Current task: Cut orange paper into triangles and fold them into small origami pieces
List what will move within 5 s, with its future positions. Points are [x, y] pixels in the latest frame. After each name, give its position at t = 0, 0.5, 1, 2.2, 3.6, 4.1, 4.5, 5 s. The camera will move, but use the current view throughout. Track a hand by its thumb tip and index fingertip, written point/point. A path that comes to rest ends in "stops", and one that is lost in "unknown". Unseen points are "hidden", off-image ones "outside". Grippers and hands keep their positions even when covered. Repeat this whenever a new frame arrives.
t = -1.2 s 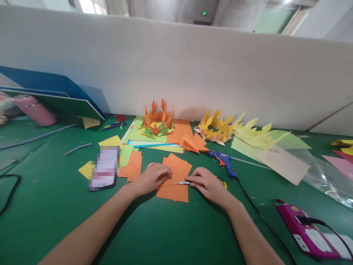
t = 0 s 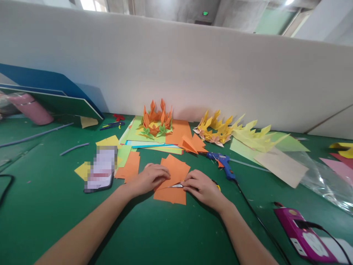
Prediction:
yellow utility knife: [195, 186] [192, 188] [191, 187] [186, 189] [212, 183] stops
folded orange paper: [170, 177] [170, 177] [170, 177] [169, 178] [170, 178] [169, 176] [166, 172] [129, 167]
left hand: [166, 176]/[169, 181] [166, 177]/[169, 182] [165, 177]/[170, 182] [166, 178]/[169, 181] [169, 190]/[173, 177] [168, 189]/[176, 179] [163, 178]/[167, 180] [132, 167]/[138, 169]
right hand: [183, 187]/[180, 188] [182, 188]/[180, 190] [180, 188]/[178, 190] [176, 191]/[175, 192] [182, 176]/[170, 167] [178, 171]/[167, 164] [179, 169]/[171, 168] [179, 171]/[174, 175]

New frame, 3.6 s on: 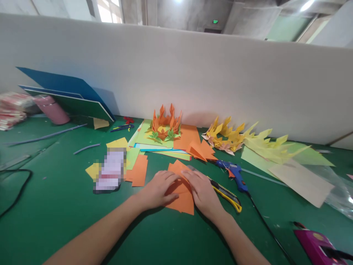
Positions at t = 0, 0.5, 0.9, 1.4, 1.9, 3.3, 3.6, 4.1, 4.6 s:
yellow utility knife: [223, 192] [223, 192] [223, 192] [223, 192] [223, 192] [217, 187] [217, 183] [221, 189] [221, 189]
folded orange paper: [178, 183] [176, 182] [173, 177] [137, 169] [137, 169] [133, 171] stops
left hand: [176, 196]/[180, 183] [175, 194]/[184, 185] [170, 183]/[175, 185] [140, 170]/[145, 171] [149, 178]/[153, 166] [170, 190]/[173, 175] [171, 193]/[171, 175] [172, 189]/[172, 180] [174, 181]/[169, 169]
right hand: [191, 183]/[178, 172] [186, 177]/[174, 169] [187, 175]/[179, 173] [187, 176]/[181, 181] [187, 176]/[182, 181] [203, 181]/[200, 174] [212, 178]/[207, 173] [186, 182]/[184, 172] [191, 173]/[197, 163]

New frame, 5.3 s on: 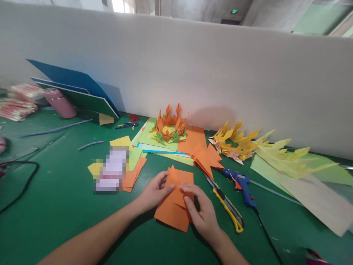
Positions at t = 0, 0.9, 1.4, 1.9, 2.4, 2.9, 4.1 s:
orange paper sheet: [178, 191] [180, 195] [180, 201] [182, 201] [181, 201] [181, 202] [182, 208]
orange paper sheet: [175, 202] [175, 202] [175, 202] [175, 202] [179, 209] [179, 211] [180, 216]
left hand: [178, 186]/[176, 178] [175, 190]/[171, 180] [177, 194]/[176, 185] [178, 198]/[175, 187] [178, 198]/[174, 186] [177, 195]/[179, 197] [177, 204]/[186, 199]
right hand: [188, 198]/[182, 191] [175, 188]/[183, 191] [178, 190]/[180, 192] [179, 187]/[180, 189] [180, 184]/[181, 185] [184, 180]/[186, 186] [185, 181]/[187, 185]

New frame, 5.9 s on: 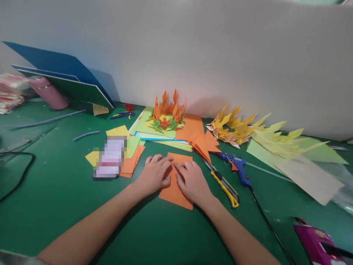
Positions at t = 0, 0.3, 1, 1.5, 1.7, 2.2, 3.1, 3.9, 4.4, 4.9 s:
orange paper sheet: [177, 181] [177, 181] [178, 180] [177, 181] [176, 182] [181, 178] [174, 183] [171, 179] [173, 172] [173, 172]
left hand: [166, 176]/[171, 169] [167, 175]/[172, 166] [174, 179]/[175, 163] [172, 174]/[180, 180] [171, 175]/[180, 177] [166, 162]/[170, 168] [170, 174]/[174, 176] [166, 178]/[169, 180] [169, 169]/[170, 177] [168, 178]/[173, 175]
right hand: [178, 172]/[173, 164] [179, 176]/[176, 168] [192, 185]/[200, 202] [185, 183]/[194, 196] [182, 186]/[189, 193] [193, 204]/[194, 165] [185, 195]/[178, 193] [182, 193]/[182, 195] [183, 177]/[185, 183] [182, 176]/[184, 182]

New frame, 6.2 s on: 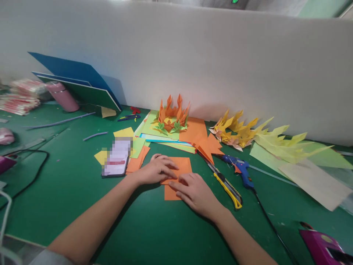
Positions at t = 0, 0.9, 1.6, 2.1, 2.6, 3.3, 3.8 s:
left hand: [170, 175]/[175, 181] [172, 176]/[175, 181] [171, 179]/[175, 180] [171, 180]/[175, 180] [168, 175]/[173, 182] [171, 177]/[175, 179] [174, 180]/[176, 181]
right hand: [176, 192]/[168, 186] [180, 190]/[174, 182] [181, 190]/[173, 184] [176, 194]/[168, 186] [171, 192]/[166, 188] [181, 190]/[175, 190] [208, 180]/[201, 181]

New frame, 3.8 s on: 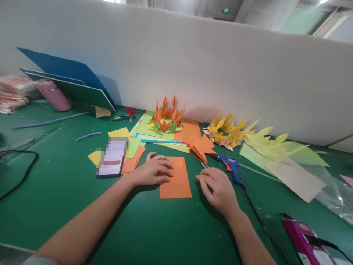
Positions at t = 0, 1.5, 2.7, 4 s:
yellow utility knife: [216, 180] [203, 179] [207, 185] [196, 189]
left hand: [169, 180]/[171, 180] [172, 173]/[173, 178] stops
right hand: [202, 178]/[196, 179] [191, 179]/[184, 176] [196, 183]/[186, 180] [187, 188]/[181, 186]

